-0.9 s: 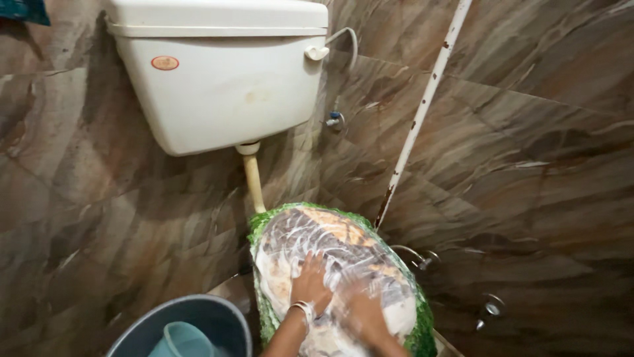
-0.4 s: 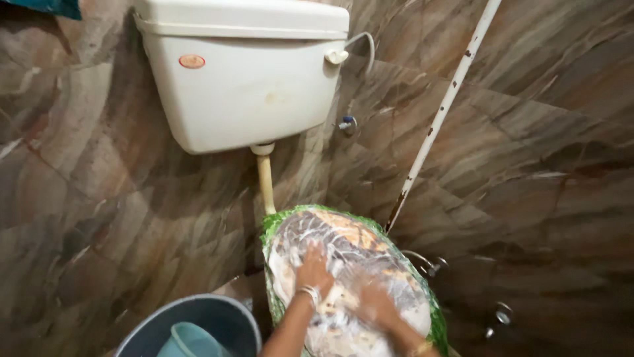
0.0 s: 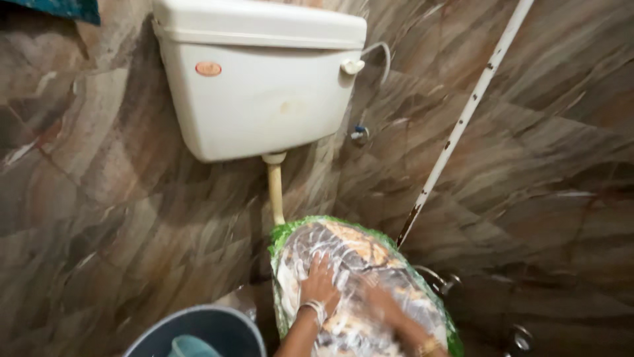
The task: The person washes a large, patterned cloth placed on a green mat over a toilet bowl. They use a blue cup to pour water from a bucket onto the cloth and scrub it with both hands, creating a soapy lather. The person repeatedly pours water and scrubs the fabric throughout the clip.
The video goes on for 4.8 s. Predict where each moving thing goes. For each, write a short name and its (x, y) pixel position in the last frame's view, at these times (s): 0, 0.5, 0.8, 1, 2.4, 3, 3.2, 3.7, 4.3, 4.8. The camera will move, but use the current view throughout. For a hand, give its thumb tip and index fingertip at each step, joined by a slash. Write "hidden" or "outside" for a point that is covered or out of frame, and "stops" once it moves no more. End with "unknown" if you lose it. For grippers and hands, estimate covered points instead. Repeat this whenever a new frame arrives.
left hand: (337, 281)/(331, 262) (333, 276)/(310, 253) (331, 273)/(310, 252) (329, 263)/(307, 247) (328, 267)/(319, 251) (321, 271)/(322, 253) (322, 268)/(322, 250) (322, 268)/(319, 254) (322, 260)/(312, 252) (323, 259)/(312, 253)
right hand: (352, 309)/(347, 279) (343, 258)/(345, 238) (332, 256)/(332, 236) (311, 262)/(308, 242) (329, 292)/(333, 274) (359, 281)/(365, 262) (344, 316)/(345, 286) (380, 303)/(382, 279) (362, 335)/(364, 306) (369, 348)/(373, 320)

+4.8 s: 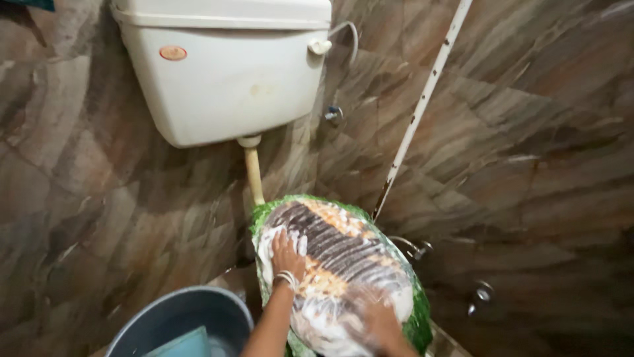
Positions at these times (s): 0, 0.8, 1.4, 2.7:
left hand: (303, 239)/(293, 234) (334, 305)/(328, 274) (320, 275)/(316, 251) (304, 246)/(296, 226)
right hand: (349, 315)/(352, 290) (359, 310)/(361, 285) (354, 280)/(356, 265) (352, 272)/(355, 252)

